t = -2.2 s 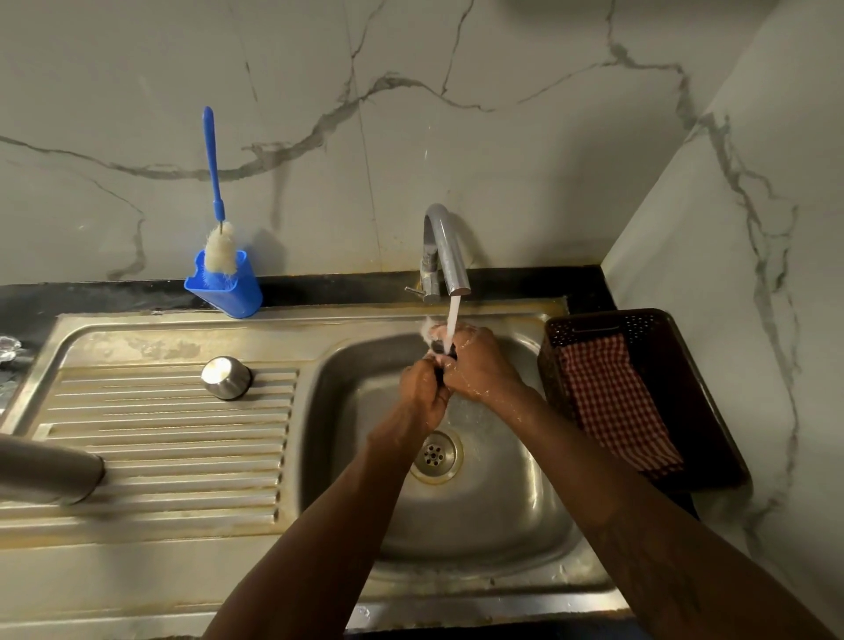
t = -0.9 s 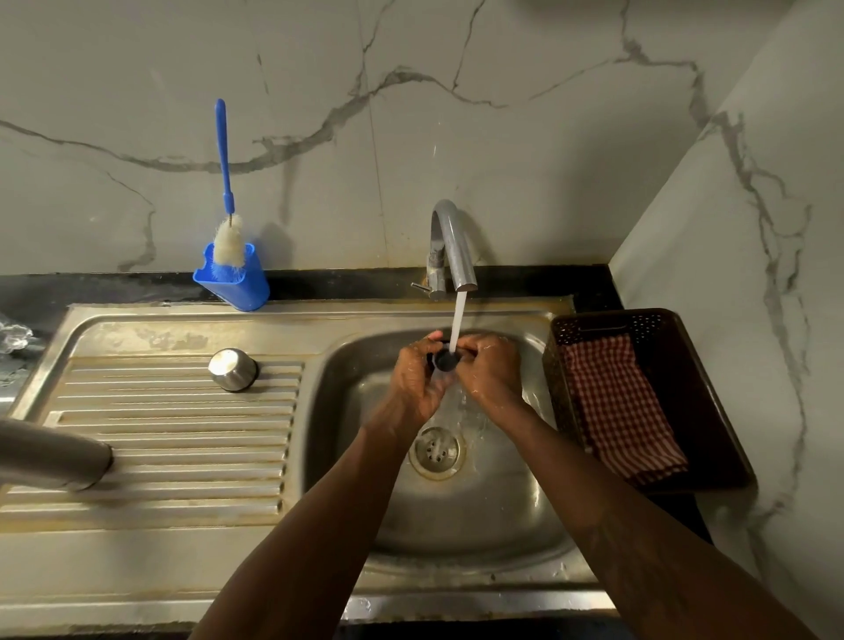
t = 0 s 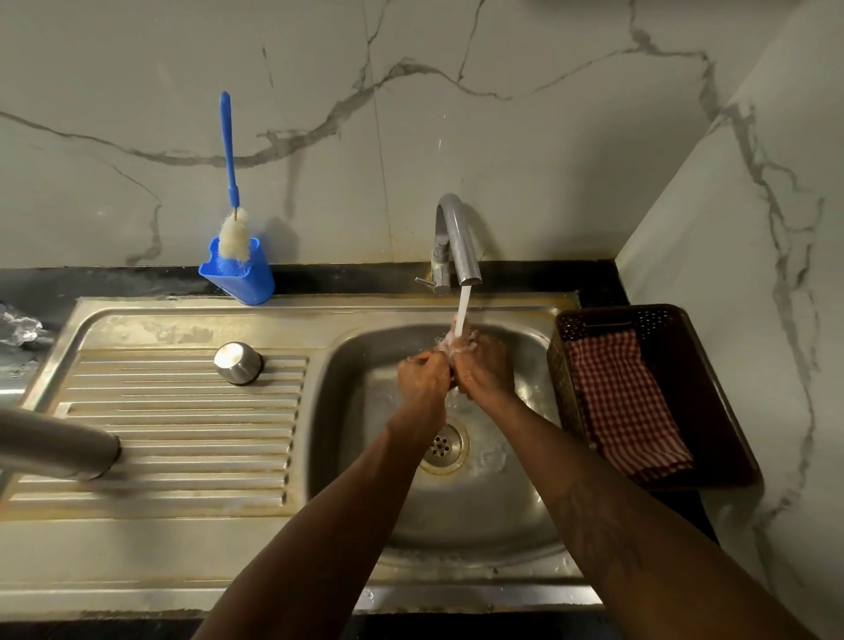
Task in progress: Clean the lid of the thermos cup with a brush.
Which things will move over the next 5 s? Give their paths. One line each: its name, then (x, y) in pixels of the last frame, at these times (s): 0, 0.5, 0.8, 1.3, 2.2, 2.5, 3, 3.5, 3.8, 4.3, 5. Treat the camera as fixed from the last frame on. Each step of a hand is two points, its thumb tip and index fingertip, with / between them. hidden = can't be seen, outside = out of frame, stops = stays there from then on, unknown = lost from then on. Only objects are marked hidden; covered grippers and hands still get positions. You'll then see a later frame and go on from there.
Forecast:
black thermos stopper: (451, 372) (439, 383) hidden hidden (460, 343) (460, 352) (457, 345) (463, 374) (459, 358) (458, 409) (429, 392)
left hand: (443, 360)/(452, 364) (439, 330)/(460, 362) (440, 332)/(464, 355) (453, 331)/(457, 347) (450, 322)/(462, 322) (455, 339)/(459, 325) (422, 325)/(423, 325) (444, 299)/(454, 279) (428, 329)/(429, 286) (405, 419)/(403, 389) (376, 426)/(371, 384)
right hand: (456, 322)/(453, 356) (445, 337)/(441, 348) (449, 330)/(448, 336) (460, 333)/(453, 351) (457, 331)/(458, 326) (465, 322)/(441, 331) (430, 356)/(457, 337) (440, 371)/(468, 358) (437, 369)/(453, 356) (444, 417)/(462, 392) (411, 405)/(434, 376)

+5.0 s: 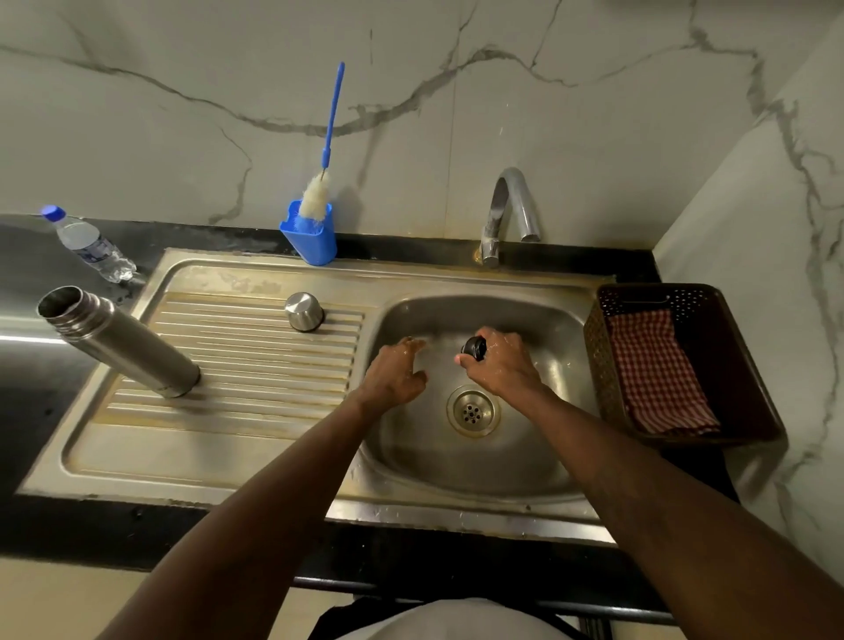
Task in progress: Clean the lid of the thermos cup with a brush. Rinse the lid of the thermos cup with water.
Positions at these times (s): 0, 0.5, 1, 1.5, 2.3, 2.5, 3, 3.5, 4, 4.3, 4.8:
black thermos stopper: (475, 348) (460, 334) (441, 316) (415, 333) (217, 330) (208, 329) (201, 331) stops
steel thermos cup lid: (305, 311) (305, 311) (305, 311) (305, 311) (305, 311) (305, 311) (305, 311) (312, 326) (341, 288) (315, 265) (312, 246)
left hand: (425, 374)/(422, 339) (398, 374)/(397, 339) (375, 375)/(375, 344) (329, 388)/(327, 357) (211, 398)/(215, 375) (210, 388)/(214, 365) (217, 377)/(221, 353) (284, 343)/(275, 322) (333, 278)/(334, 281) (313, 246)/(295, 254) (322, 231)/(297, 226)
right hand: (459, 357)/(478, 337) (460, 369)/(469, 352) (424, 336)/(440, 308) (408, 363)/(424, 349) (207, 353)/(209, 314) (205, 352)/(199, 316) (208, 353)/(202, 300) (301, 329)/(293, 312) (323, 281)/(342, 274) (317, 248)/(317, 238) (313, 214)/(322, 203)

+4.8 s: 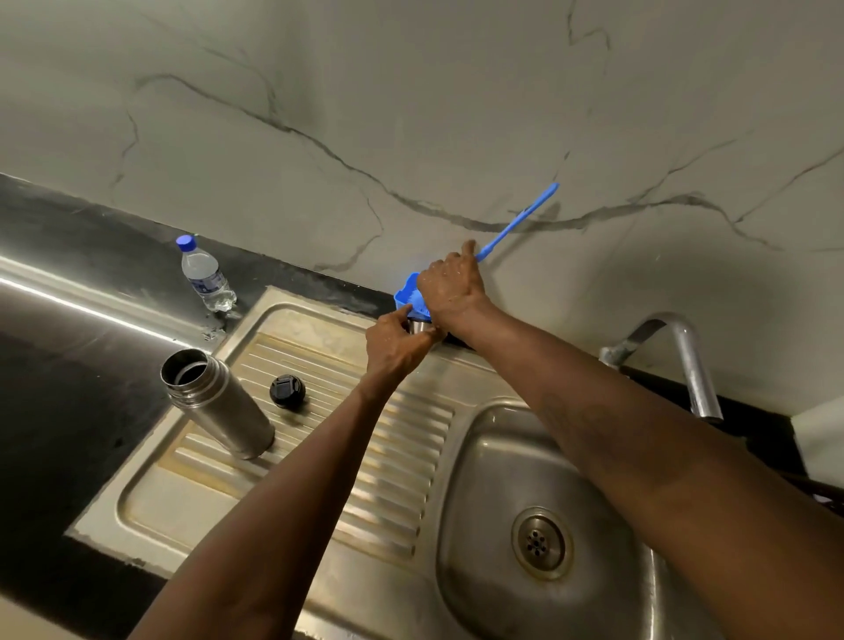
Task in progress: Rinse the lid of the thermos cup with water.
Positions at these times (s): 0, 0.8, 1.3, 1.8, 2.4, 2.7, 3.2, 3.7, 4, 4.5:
steel thermos cup lid: (419, 327) (435, 330) (444, 396) (527, 425) (514, 425) (516, 423) (526, 422) (542, 372) (540, 409) (537, 403)
blue and white bottle brush: (462, 268) (544, 316) (604, 422) (665, 472) (674, 459) (672, 463) (680, 468) (651, 474) (689, 458) (652, 519)
left hand: (443, 323)/(413, 306) (454, 355)/(420, 319) (476, 434)/(458, 382) (557, 471)/(549, 413) (545, 481)/(538, 435) (547, 390)/(551, 425) (575, 378)/(555, 428) (563, 383)/(564, 391) (596, 364)/(579, 415) (564, 384)/(570, 398)
right hand: (437, 302)/(448, 292) (502, 317)/(495, 295) (542, 414)/(545, 384) (594, 455)/(591, 438) (613, 458)/(595, 424) (606, 456)/(592, 423) (604, 451)/(603, 435) (615, 408)/(608, 438) (612, 440)/(623, 433) (602, 429)/(602, 463)

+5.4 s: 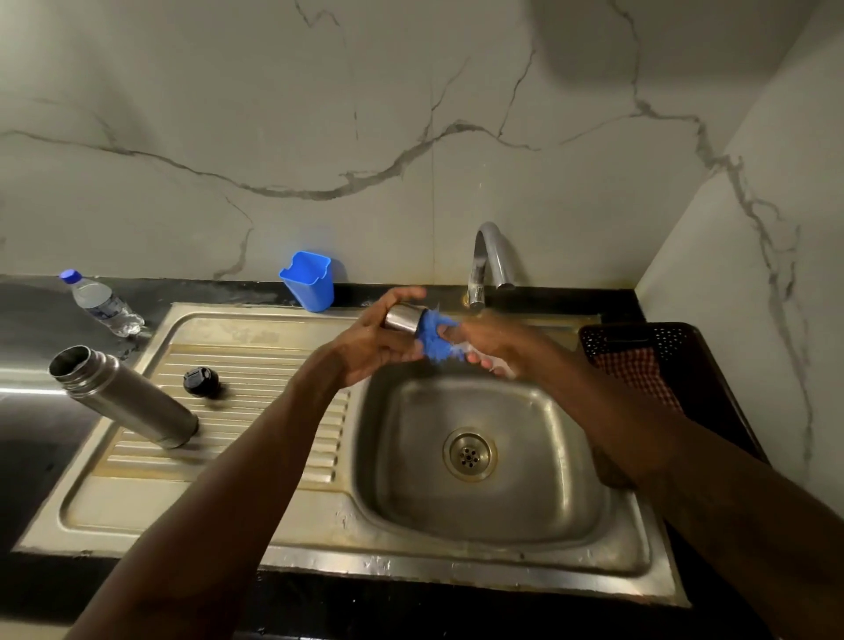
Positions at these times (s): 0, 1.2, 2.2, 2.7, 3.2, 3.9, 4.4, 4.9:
steel thermos cup lid: (405, 319) (392, 312) (387, 330) (414, 313) (416, 309) (419, 303) (416, 300) (413, 307)
blue and white bottle brush: (493, 359) (469, 333) (496, 352) (474, 362) (471, 353) (479, 365) (481, 355) (475, 358)
left hand: (418, 342)/(426, 309) (384, 282)/(400, 298) (362, 295)/(390, 314) (387, 290)/(417, 300) (406, 270)/(434, 278) (409, 269)/(429, 278) (400, 268)/(428, 277) (402, 271)/(433, 274)
right hand: (446, 324)/(455, 351) (417, 292)/(429, 312) (458, 310)/(462, 335) (439, 303)/(447, 273) (438, 289)/(449, 265) (440, 289)/(446, 270) (447, 288)/(455, 265) (435, 284)/(439, 269)

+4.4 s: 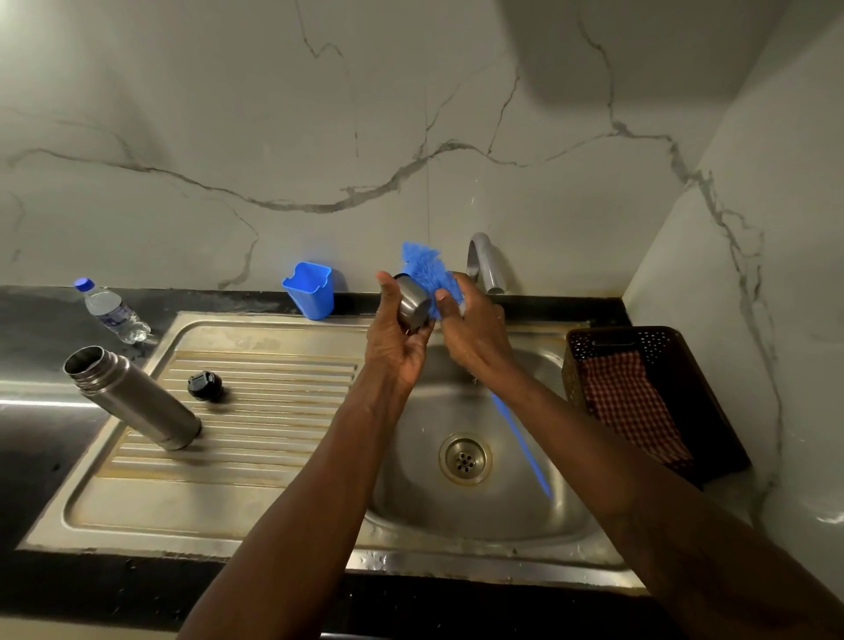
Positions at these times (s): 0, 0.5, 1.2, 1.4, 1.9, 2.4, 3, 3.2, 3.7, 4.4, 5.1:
steel thermos cup lid: (411, 302) (409, 309) (411, 306) (397, 314) (404, 306) (421, 320) (404, 312) (402, 308) (397, 300) (390, 288) (370, 305)
blue and white bottle brush: (472, 354) (467, 356) (473, 354) (461, 351) (480, 361) (475, 352) (467, 355) (444, 349) (440, 348) (457, 359) (422, 342)
left hand: (396, 271)/(423, 282) (398, 274)/(427, 278) (395, 287)/(423, 291) (388, 301)/(413, 285) (367, 267)/(411, 282) (409, 288)/(427, 301) (391, 303)/(417, 307) (389, 306)/(412, 306) (380, 302)/(402, 299) (366, 289)/(388, 293) (346, 293)/(368, 297)
right hand: (440, 290)/(447, 270) (429, 286)/(433, 274) (438, 286)/(446, 267) (422, 297)/(427, 276) (441, 293)/(450, 272) (445, 284)/(454, 264) (436, 298)/(439, 276) (412, 308)/(412, 284) (416, 300)/(417, 274) (426, 299)/(427, 276) (390, 282)/(389, 263)

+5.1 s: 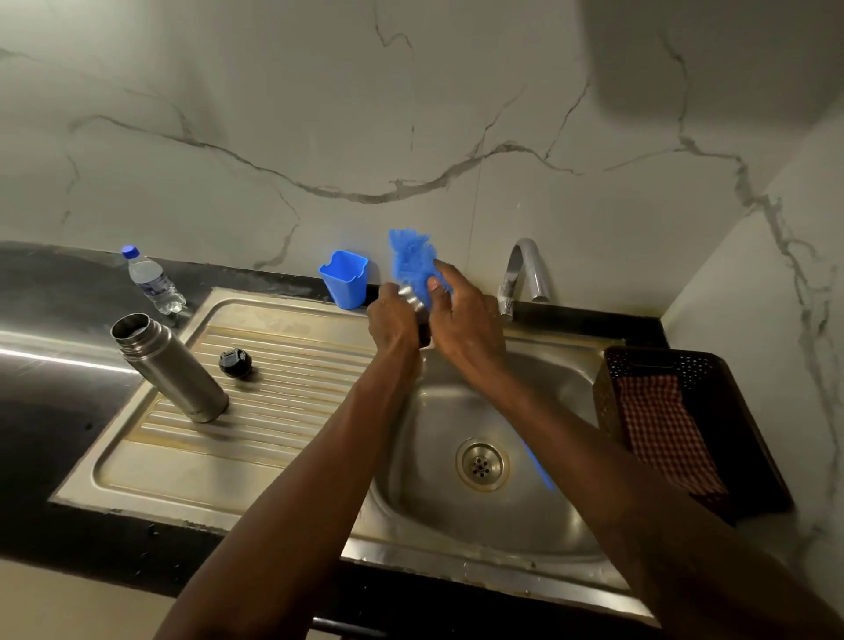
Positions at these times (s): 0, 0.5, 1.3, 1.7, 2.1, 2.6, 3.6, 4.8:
steel thermos cup lid: (411, 301) (371, 299) (324, 297) (332, 285) (331, 284) (329, 286) (389, 317) (518, 351)
blue and white bottle brush: (464, 343) (416, 327) (391, 258) (387, 243) (368, 241) stops
left hand: (389, 286)/(410, 292) (362, 287)/(381, 287) (303, 294)/(324, 299) (314, 279)/(333, 285) (315, 279)/(337, 282) (313, 282)/(334, 283) (381, 291)/(404, 295) (503, 303)/(501, 324)
right hand: (438, 280)/(438, 261) (385, 267)/(386, 247) (356, 278)/(363, 259) (350, 256)/(355, 231) (343, 257)/(343, 248) (344, 255)/(337, 252) (394, 342)/(375, 297) (499, 349)/(508, 345)

